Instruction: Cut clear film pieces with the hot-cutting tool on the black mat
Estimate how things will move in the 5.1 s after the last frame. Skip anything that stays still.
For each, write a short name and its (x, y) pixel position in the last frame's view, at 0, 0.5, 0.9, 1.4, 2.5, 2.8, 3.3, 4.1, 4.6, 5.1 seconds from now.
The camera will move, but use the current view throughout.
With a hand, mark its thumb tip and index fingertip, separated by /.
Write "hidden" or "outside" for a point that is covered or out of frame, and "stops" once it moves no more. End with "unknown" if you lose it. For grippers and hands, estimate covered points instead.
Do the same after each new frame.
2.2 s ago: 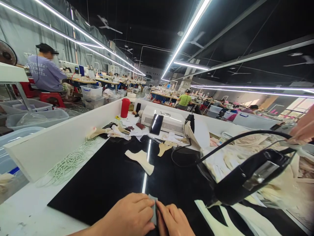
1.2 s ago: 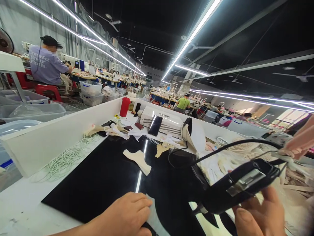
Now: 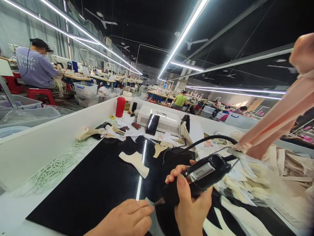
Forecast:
black hot-cutting tool: (195, 179) (199, 177) (195, 176) (191, 174) (206, 182) (241, 217) (240, 222) (243, 232) (211, 216) (165, 178)
translucent film piece: (154, 220) (153, 219) (154, 219) (153, 218) (155, 222) (157, 225) (158, 226) (157, 226) (146, 218) (138, 212)
left hand: (151, 230)/(148, 226) (152, 232)/(148, 225) (153, 233)/(148, 225) (153, 231)/(149, 225) outside/(155, 226) outside/(156, 230) outside/(155, 230) outside/(158, 229) (130, 207)/(140, 203) (121, 211)/(125, 205)
right hand: (179, 170)/(191, 165) (181, 169)/(194, 164) (180, 168)/(191, 164) (175, 166)/(187, 161) (185, 175)/(200, 168) (211, 203)/(224, 190) (212, 208)/(224, 195) (215, 214)/(224, 200) (187, 196)/(198, 184) (154, 169)/(168, 163)

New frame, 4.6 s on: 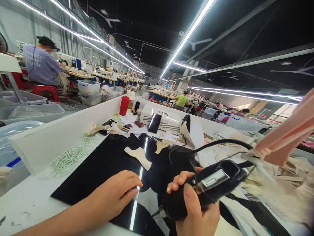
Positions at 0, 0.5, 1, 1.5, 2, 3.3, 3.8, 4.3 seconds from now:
black hot-cutting tool: (204, 189) (173, 166) (167, 162) (166, 165) (183, 180) (181, 170) (180, 175) (175, 181)
translucent film piece: (149, 202) (142, 198) (141, 197) (139, 198) (142, 199) (142, 204) (141, 208) (135, 211)
left hand: (135, 192)/(144, 190) (126, 197)/(130, 192) (128, 198)/(132, 191) (122, 188)/(130, 187) (123, 191)/(135, 196) (132, 232)/(146, 195) outside/(148, 194) outside/(148, 194)
right hand: (186, 180)/(195, 172) (158, 159)/(170, 155) (153, 156)/(164, 153) (151, 160)/(161, 156) (165, 172)/(175, 166) (165, 163)/(176, 160) (164, 170)/(173, 164) (159, 175)/(167, 168)

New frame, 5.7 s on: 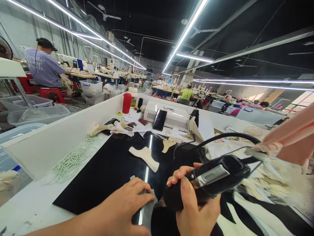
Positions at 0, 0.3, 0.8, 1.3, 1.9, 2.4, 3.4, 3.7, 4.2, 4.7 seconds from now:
black hot-cutting tool: (206, 181) (210, 187) (212, 190) (215, 196) (217, 206) (235, 192) (220, 190) (212, 194) (208, 200) (236, 196)
translucent film piece: (147, 210) (146, 211) (147, 211) (148, 211) (147, 211) (159, 211) (157, 206) (156, 206) (155, 207) (160, 211)
left hand: outside/(156, 204) outside/(158, 206) outside/(157, 205) outside/(158, 204) outside/(157, 204) (148, 217)/(151, 224) (143, 232)/(155, 221) (145, 234)/(156, 222) outside/(157, 223) outside/(166, 223)
right hand: (181, 172)/(194, 168) (185, 178)/(196, 171) (188, 179)/(198, 173) (189, 186)/(199, 178) (190, 195)/(200, 185) (206, 180)/(225, 179) (193, 179)/(207, 174) (186, 184)/(200, 178) (182, 191)/(195, 183) (208, 183)/(224, 180)

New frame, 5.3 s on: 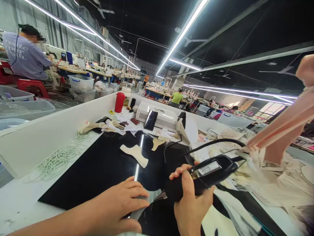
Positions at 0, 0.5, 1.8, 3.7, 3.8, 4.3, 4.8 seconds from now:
black hot-cutting tool: (201, 177) (205, 176) (230, 170) stops
translucent film piece: (149, 199) (149, 199) (140, 190) hidden hidden hidden hidden
left hand: (139, 235)/(154, 210) (137, 234)/(154, 210) (135, 185)/(134, 183) (171, 223)/(173, 229) (181, 232)/(183, 235) (188, 230)/(193, 232) outside/(193, 233)
right hand: (185, 168)/(196, 166) (191, 166)/(202, 165) (151, 187)/(147, 176) outside/(212, 234) outside/(207, 231) (208, 231)/(199, 231) (216, 220)/(209, 223)

